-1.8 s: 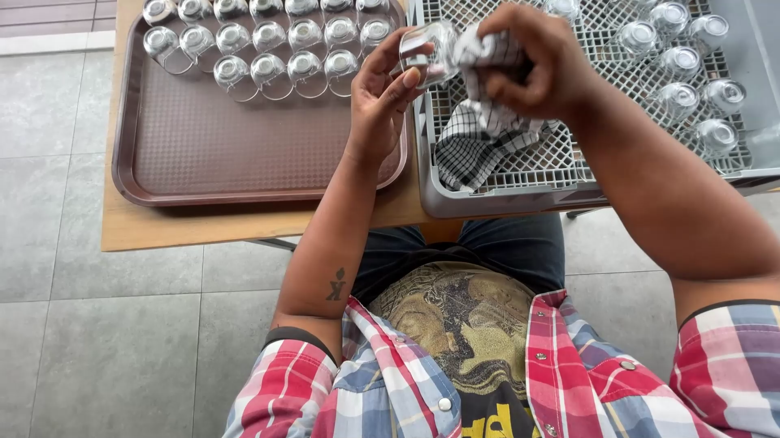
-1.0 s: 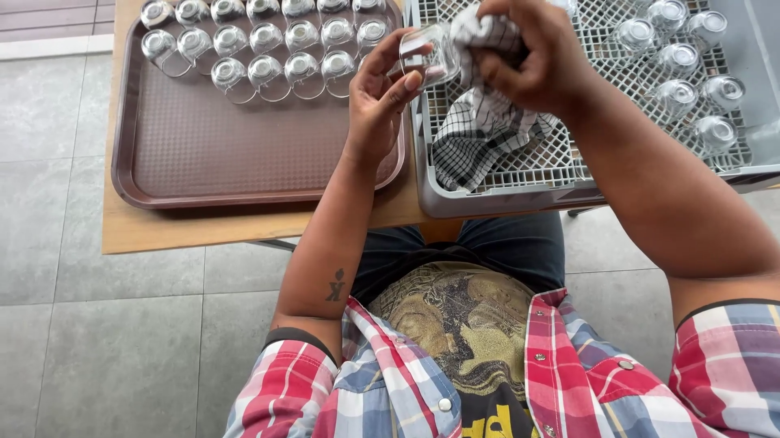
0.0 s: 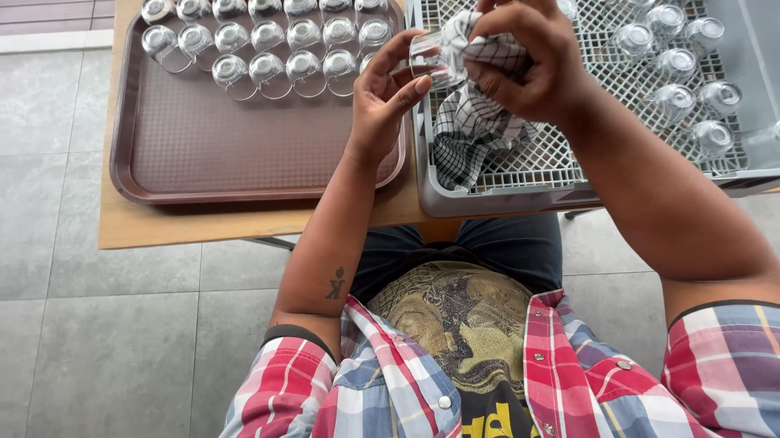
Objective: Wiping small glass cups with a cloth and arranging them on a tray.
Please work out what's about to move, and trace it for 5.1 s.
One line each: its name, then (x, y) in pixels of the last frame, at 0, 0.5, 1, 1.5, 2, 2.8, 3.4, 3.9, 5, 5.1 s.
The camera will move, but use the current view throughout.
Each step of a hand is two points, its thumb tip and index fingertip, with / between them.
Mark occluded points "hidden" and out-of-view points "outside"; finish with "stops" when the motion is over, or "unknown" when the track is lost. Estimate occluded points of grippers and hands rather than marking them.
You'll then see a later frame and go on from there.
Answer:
black-and-white checkered cloth: (480, 107) (482, 104) (470, 121) (475, 128) (484, 130) (470, 134) (488, 126) (494, 121) (492, 150) (488, 149)
small clear glass cup: (435, 58) (439, 59) (454, 73) (460, 83) (468, 71) (427, 53) (454, 90) (460, 86) (476, 92) (475, 89)
left hand: (428, 83)/(420, 34) (430, 83)/(420, 36) (457, 108)/(439, 52) (459, 111)/(439, 54) (465, 102)/(446, 61) (435, 78)/(404, 37) (467, 120)/(453, 68) (466, 114)/(455, 72) (469, 121)/(467, 74) (467, 117)/(463, 72)
right hand: (467, 60)/(478, 39) (479, 58)/(483, 31) (477, 89)/(462, 84) (463, 51)/(452, 42) (473, 7)/(493, 68) (436, 88)/(432, 50) (459, 36)/(463, 47) (467, 32)/(465, 23) (469, 128)/(475, 101) (469, 121)/(483, 98)

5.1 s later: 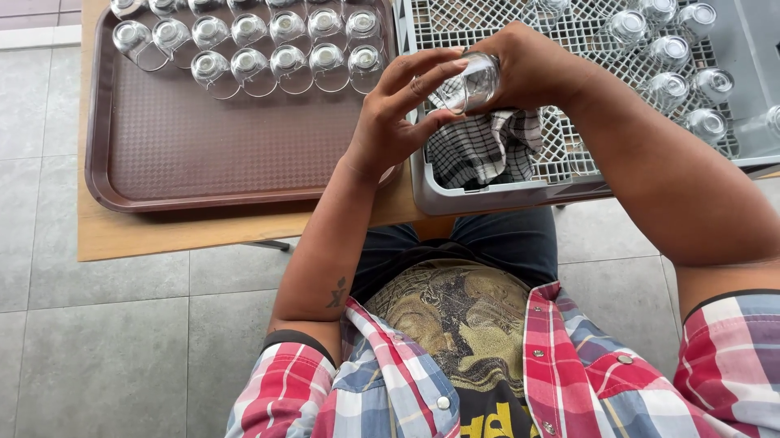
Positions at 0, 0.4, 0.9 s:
black-and-white checkered cloth: (483, 144) (484, 120) (457, 134)
small clear glass cup: (469, 83) (446, 58) (436, 75)
left hand: (462, 113)/(458, 66) (452, 97)/(420, 45) (446, 102)/(417, 60)
right hand: (462, 116)/(476, 91) (458, 69)/(456, 51) (428, 122)/(409, 49)

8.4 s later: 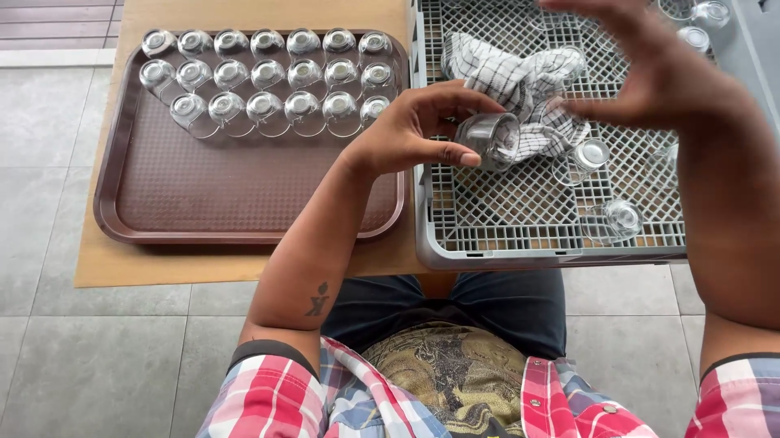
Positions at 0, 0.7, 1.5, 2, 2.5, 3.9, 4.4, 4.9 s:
black-and-white checkered cloth: (522, 95) (522, 87) (515, 138) (506, 119) (515, 124) (516, 136) stops
small clear glass cup: (490, 137) (450, 95) (457, 80) (475, 71) (484, 75) (479, 81) (484, 63) (474, 64)
left hand: (476, 161)/(497, 113) (418, 110)/(449, 57) (466, 104)/(459, 50) (474, 116)/(467, 39) (479, 112)/(478, 57) (472, 100)/(489, 74) (467, 99)/(474, 59) (472, 106)/(463, 54)
right hand: (561, 111)/(549, 8) (526, 86)/(524, 34) (489, 135)/(469, 89) (491, 105)/(487, 62) (495, 109)/(492, 76) (494, 118)/(489, 82) (515, 110)/(494, 59) (494, 97)/(489, 67)

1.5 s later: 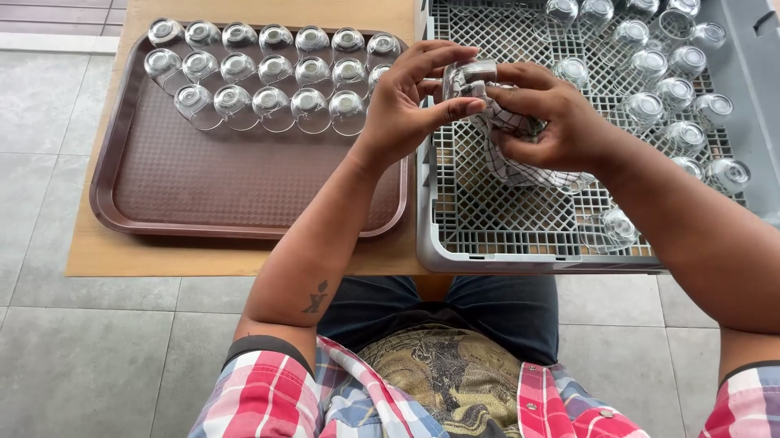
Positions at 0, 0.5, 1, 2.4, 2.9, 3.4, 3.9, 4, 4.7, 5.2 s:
black-and-white checkered cloth: (522, 144) (514, 124) (523, 129) (523, 141) (517, 141) (519, 142) (520, 136) (522, 132) (515, 141) (521, 149)
small clear glass cup: (470, 83) (487, 76) (497, 79) (490, 86) (497, 68) (487, 69) (491, 69) (491, 65) (484, 67) (489, 73)
left hand: (478, 106)/(474, 54) (485, 119)/(482, 44) (489, 116)/(493, 61) (482, 104)/(503, 79) (478, 103)/(489, 63) (482, 109)/(478, 58) (482, 108)/(478, 46) (486, 117)/(475, 38) (477, 99)/(475, 51) (482, 104)/(481, 55)
right hand: (497, 139)/(479, 93) (499, 110)/(499, 67) (505, 113)/(503, 81) (503, 122)/(500, 87) (524, 115)/(507, 64) (505, 101)/(500, 72) (509, 97)/(512, 73) (511, 82)/(518, 65) (498, 102)/(504, 75) (495, 113)/(501, 86)

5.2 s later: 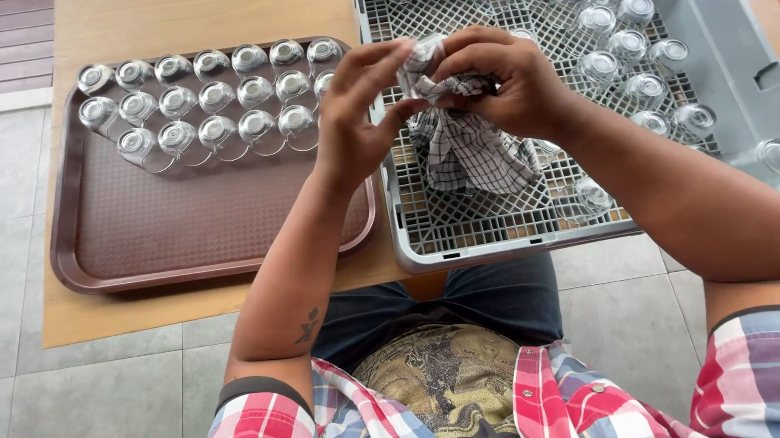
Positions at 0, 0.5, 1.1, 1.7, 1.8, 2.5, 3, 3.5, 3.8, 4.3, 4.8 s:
black-and-white checkered cloth: (473, 136) (470, 136) (473, 143) (475, 126) (474, 126) (485, 155) (476, 123) (467, 121) (508, 76) (451, 130) (457, 134)
small clear glass cup: (422, 66) (421, 66) (425, 76) (427, 63) (428, 66) (445, 85) (435, 84) (435, 81) (434, 76) (418, 64) (430, 81)
left hand: (423, 98)/(406, 50) (415, 98)/(402, 51) (433, 111)/(425, 68) (423, 99)/(396, 34) (425, 101)/(405, 47) (441, 124)/(432, 75) (414, 86)/(425, 77) (417, 95)/(420, 70) (427, 108)/(410, 52) (413, 95)/(392, 36) (424, 109)/(400, 40)
right hand: (439, 105)/(438, 76) (441, 108)/(439, 75) (448, 118)/(438, 87) (469, 42)/(452, 43) (458, 65)/(458, 31) (444, 102)/(445, 90) (453, 78)/(453, 39) (444, 63)/(459, 24) outside (460, 68)/(431, 60) (462, 80)/(438, 44)

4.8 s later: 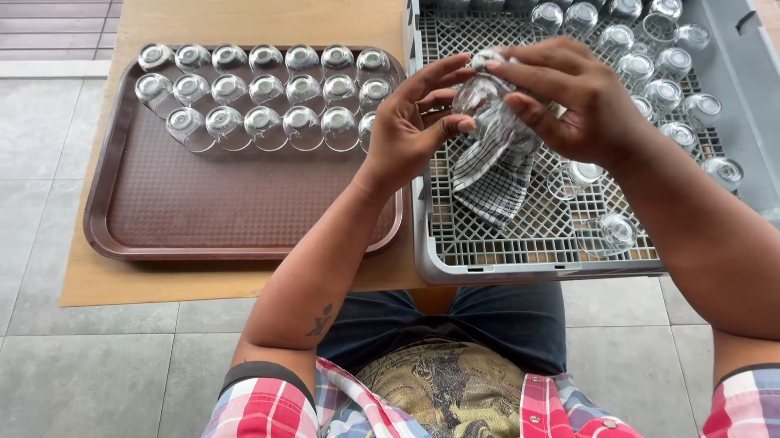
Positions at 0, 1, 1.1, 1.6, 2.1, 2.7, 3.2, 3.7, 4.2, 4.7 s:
black-and-white checkered cloth: (500, 152) (504, 138) (500, 146) (500, 150) (503, 151) (501, 148) (499, 150) (504, 139) (534, 129) (517, 165)
small clear glass cup: (483, 100) (494, 88) (491, 94) (465, 75) (459, 79) (462, 80) (460, 79) (471, 105) (501, 122) (471, 82)
left hand: (473, 125)/(460, 59) (476, 119)/(467, 64) (479, 128)/(468, 70) (472, 109)/(450, 54) (472, 118)/(446, 56) (474, 118)/(447, 64) (473, 116)/(443, 62) (482, 137)/(471, 76) (487, 151)/(496, 112) (475, 120)/(459, 63)
right hand: (514, 103)/(495, 66) (494, 117)/(523, 40) (499, 113)/(504, 64) (489, 130)/(490, 56) (496, 125)/(514, 86) (498, 138)/(503, 101) (500, 135)/(508, 94) (506, 112)/(515, 85) (537, 60)/(532, 54) (537, 128)/(517, 125)

